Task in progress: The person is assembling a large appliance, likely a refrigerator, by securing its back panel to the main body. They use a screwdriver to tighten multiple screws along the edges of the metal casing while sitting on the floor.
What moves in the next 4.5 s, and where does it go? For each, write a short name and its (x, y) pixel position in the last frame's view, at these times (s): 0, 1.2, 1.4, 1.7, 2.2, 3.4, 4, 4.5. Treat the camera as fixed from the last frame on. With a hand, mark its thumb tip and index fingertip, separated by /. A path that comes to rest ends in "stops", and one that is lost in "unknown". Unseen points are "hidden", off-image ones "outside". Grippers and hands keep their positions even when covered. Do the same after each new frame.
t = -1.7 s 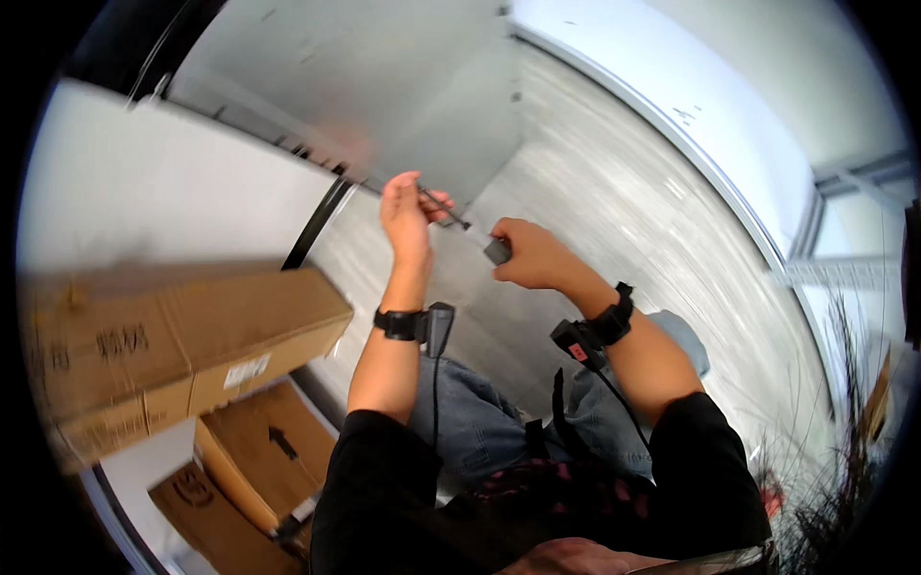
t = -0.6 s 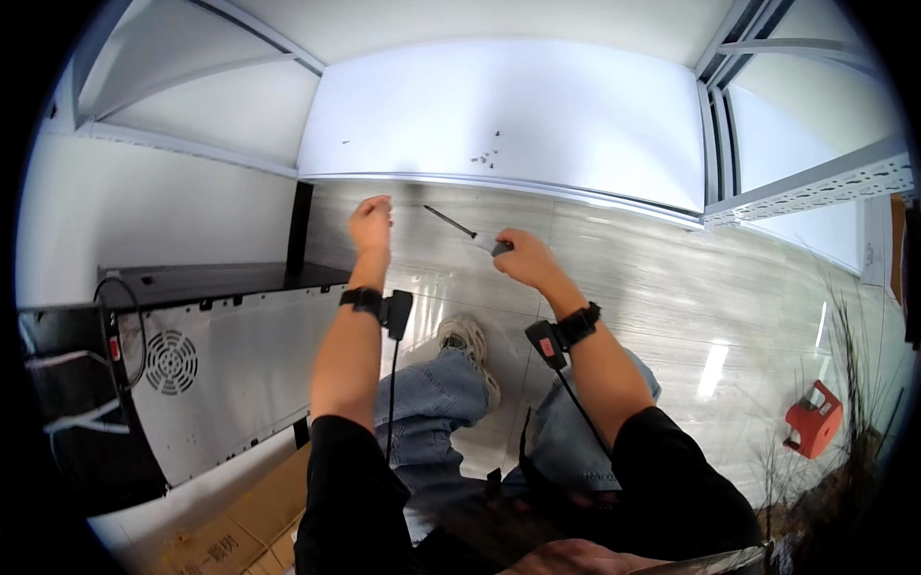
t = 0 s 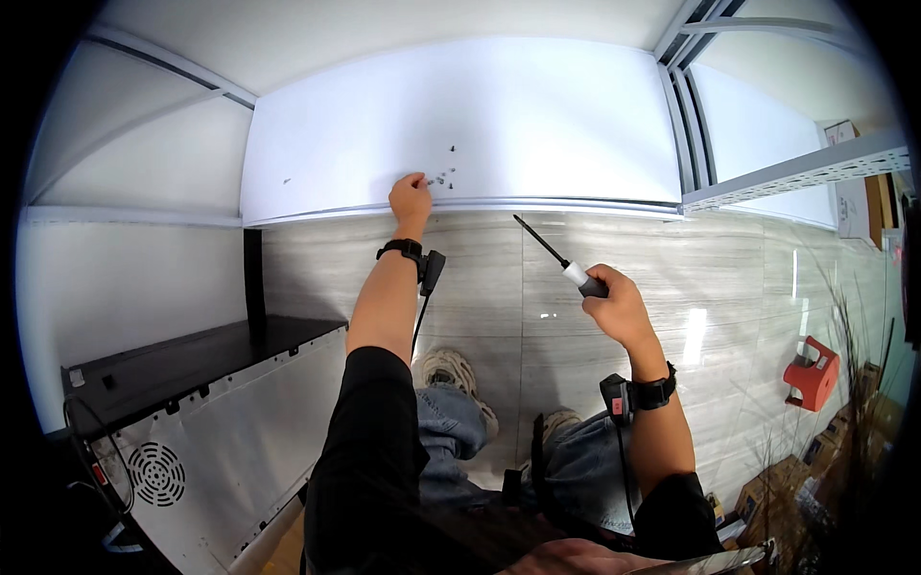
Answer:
screwdriver with grey and white handle: (570, 269) (353, 458) (355, 459) (355, 452) stops
left hand: (423, 179)/(421, 174) (322, 453)/(324, 442) (324, 448)/(325, 439) (319, 447)/(320, 438) stops
right hand: (591, 301)/(588, 286) (378, 465)/(372, 446) (375, 467)/(382, 452) (372, 465)/(379, 452) (380, 461)/(377, 441) (392, 457)/(378, 435) stops

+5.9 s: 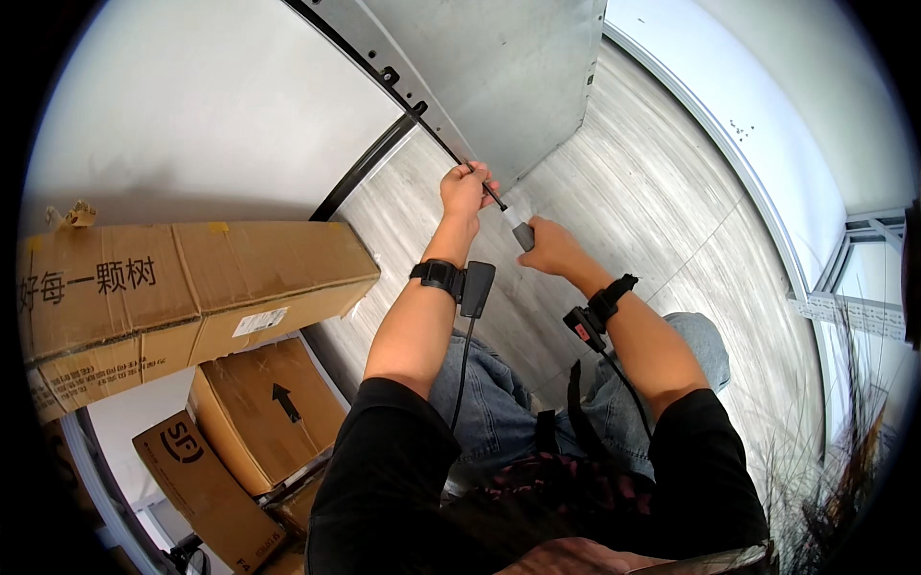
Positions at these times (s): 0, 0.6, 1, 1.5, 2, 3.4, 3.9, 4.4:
screwdriver with grey and white handle: (508, 213) (507, 213) (510, 216) (587, 200) (703, 154) (766, 231) (610, 156) (530, 243)
small dark screw: hidden hidden hidden hidden (661, 98) (725, 137) hidden hidden
left hand: (482, 170)/(482, 165) (482, 169)/(482, 165) (476, 165)/(482, 166) (542, 144)/(551, 145) (658, 88)/(663, 95) (726, 141)/(725, 136) (560, 126)/(571, 121) (482, 216)/(494, 211)
right hand: (527, 257)/(531, 232) (521, 261)/(536, 233) (523, 261)/(541, 234) (614, 237)/(615, 224) (718, 201)/(716, 194) (766, 266)/(769, 261) (640, 188)/(635, 182) (558, 271)/(557, 263)

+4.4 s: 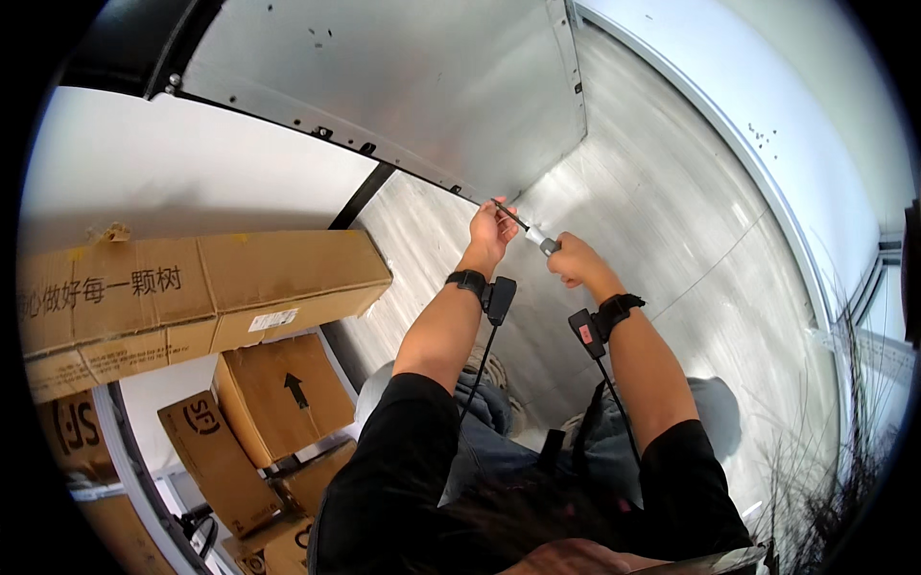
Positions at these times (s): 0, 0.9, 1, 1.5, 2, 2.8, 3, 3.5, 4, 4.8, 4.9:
screwdriver with grey and white handle: (531, 231) (524, 228) (524, 227) (517, 225) stops
right hand: (554, 262)/(558, 254) (539, 243)/(540, 247) (539, 243)/(540, 247) (533, 239)/(533, 245) (535, 238)/(531, 246) (538, 232)/(530, 245) (531, 236)/(534, 242) (521, 247)/(530, 237) (517, 257)/(527, 237) stops

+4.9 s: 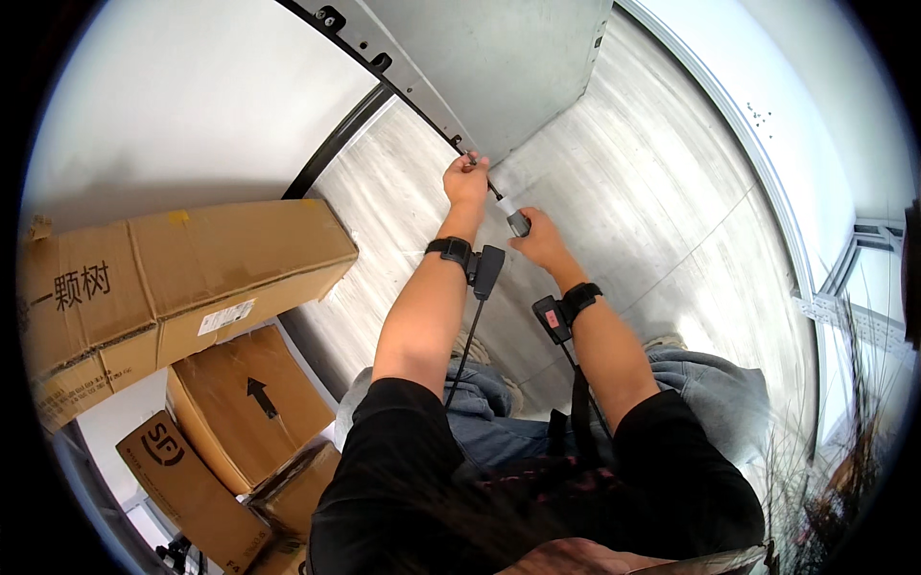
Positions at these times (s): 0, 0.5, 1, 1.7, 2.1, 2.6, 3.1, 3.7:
screwdriver with grey and white handle: (502, 201) (505, 201) (510, 208) (639, 145) (692, 151) (736, 261) (721, 232) (594, 225)
small dark screw: hidden hidden hidden hidden (692, 102) (720, 109) hidden hidden
left hand: (482, 161)/(478, 156) (483, 160)/(480, 155) (483, 158)/(483, 155) (607, 75)/(608, 80) (694, 89)/(695, 92) (719, 105)/(717, 105) (709, 104)/(706, 104) (552, 192)/(552, 192)
right hand: (512, 240)/(517, 214) (512, 240)/(520, 216) (522, 241)/(523, 219) (654, 174)/(651, 160) (698, 182)/(700, 171) (728, 280)/(732, 275) (717, 255)/(721, 249) (616, 249)/(606, 238)

